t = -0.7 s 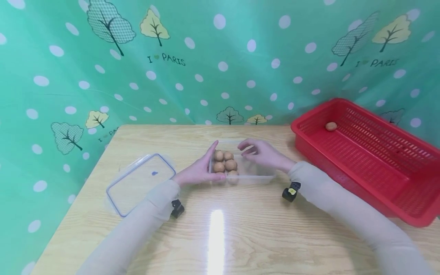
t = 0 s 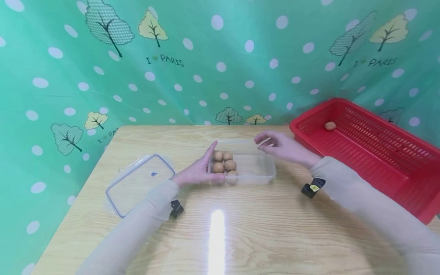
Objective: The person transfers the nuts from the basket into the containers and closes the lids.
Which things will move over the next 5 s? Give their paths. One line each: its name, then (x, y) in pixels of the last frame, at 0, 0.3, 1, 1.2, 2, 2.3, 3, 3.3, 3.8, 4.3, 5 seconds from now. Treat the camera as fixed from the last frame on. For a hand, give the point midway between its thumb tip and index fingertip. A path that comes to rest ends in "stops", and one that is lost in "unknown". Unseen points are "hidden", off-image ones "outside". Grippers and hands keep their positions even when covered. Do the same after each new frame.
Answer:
brown walnut: (330, 125) (330, 125) (330, 125) (330, 125) (330, 125) (330, 125) (329, 125) (329, 126) (323, 129) (320, 135) (322, 129)
right hand: (257, 146) (268, 139) (297, 126) (303, 123) (324, 121) (329, 125) (330, 125) (332, 129) (324, 131) (318, 134) (322, 129)

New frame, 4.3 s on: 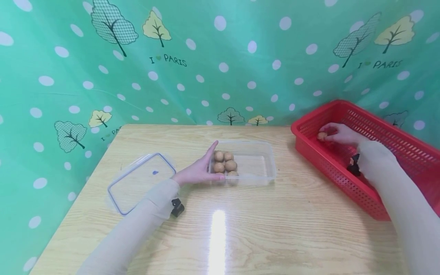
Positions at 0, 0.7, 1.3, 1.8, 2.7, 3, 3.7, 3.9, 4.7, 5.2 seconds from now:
brown walnut: (322, 137) (325, 130) (324, 122) (323, 120) (305, 121) (296, 125) (278, 138) (272, 142) (251, 157) (243, 164)
right hand: (321, 136) (325, 131) (325, 123) (325, 120) (305, 120) (297, 124) (278, 136) (271, 141) (249, 158) (241, 166)

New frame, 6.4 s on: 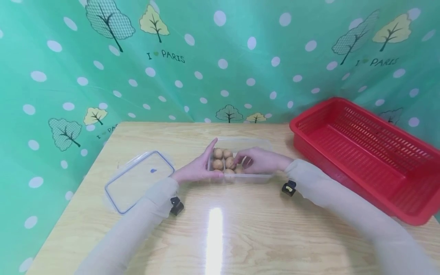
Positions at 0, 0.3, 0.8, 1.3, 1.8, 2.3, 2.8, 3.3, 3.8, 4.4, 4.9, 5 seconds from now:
clear lid with blue seal: (140, 181) (140, 181) (140, 181) (140, 181) (140, 181) (140, 181) (140, 181) (140, 181) (142, 180) (146, 175) stops
left hand: (216, 155) (217, 156) (203, 156) (179, 155) (152, 159) (130, 167) (108, 172) (93, 186) (99, 186) (108, 182) stops
right hand: (237, 170) (244, 165) (246, 162) (242, 160) (226, 159) (211, 153) (199, 151) (186, 154) (178, 155) (171, 158) stops

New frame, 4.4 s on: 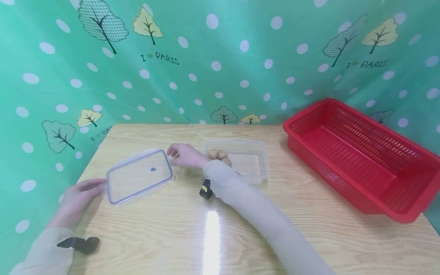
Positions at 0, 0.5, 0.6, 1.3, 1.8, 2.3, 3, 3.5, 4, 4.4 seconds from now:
clear lid with blue seal: (140, 176) (141, 176) (141, 175) (141, 162) (154, 155) (164, 148) (177, 137) (189, 138) (199, 143) (209, 148)
left hand: (102, 184) (102, 181) (102, 182) (101, 171) (111, 164) (125, 153) (136, 147) (144, 141) (157, 145) (169, 148)
right hand: (165, 159) (166, 163) (167, 162) (169, 147) (183, 140) (200, 136) (215, 124) (223, 122) (231, 131) (240, 138)

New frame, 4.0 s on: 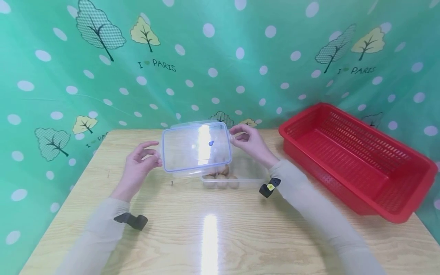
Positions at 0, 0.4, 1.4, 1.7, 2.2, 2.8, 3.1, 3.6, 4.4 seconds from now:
clear lid with blue seal: (197, 147) (207, 152) (232, 158) (234, 161) (234, 161) (233, 161) (233, 161) (232, 156) (232, 154)
left hand: (155, 150) (166, 153) (194, 157) (198, 157) (197, 157) (198, 158) (197, 158) (197, 154) (197, 152)
right hand: (228, 136) (237, 142) (262, 153) (265, 156) (264, 157) (264, 158) (264, 158) (260, 155) (259, 153)

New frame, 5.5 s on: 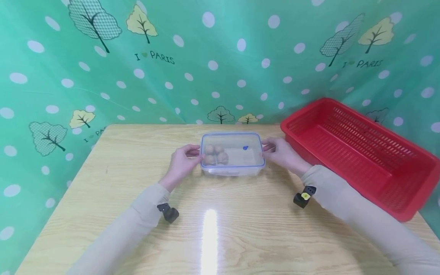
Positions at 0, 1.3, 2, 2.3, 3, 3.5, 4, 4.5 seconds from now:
left hand: (199, 152) (200, 163) (207, 143) (218, 139) (222, 141) (220, 145) stops
right hand: (260, 149) (260, 147) (262, 147) (261, 147) (251, 139) (235, 140) (231, 143) (229, 145)

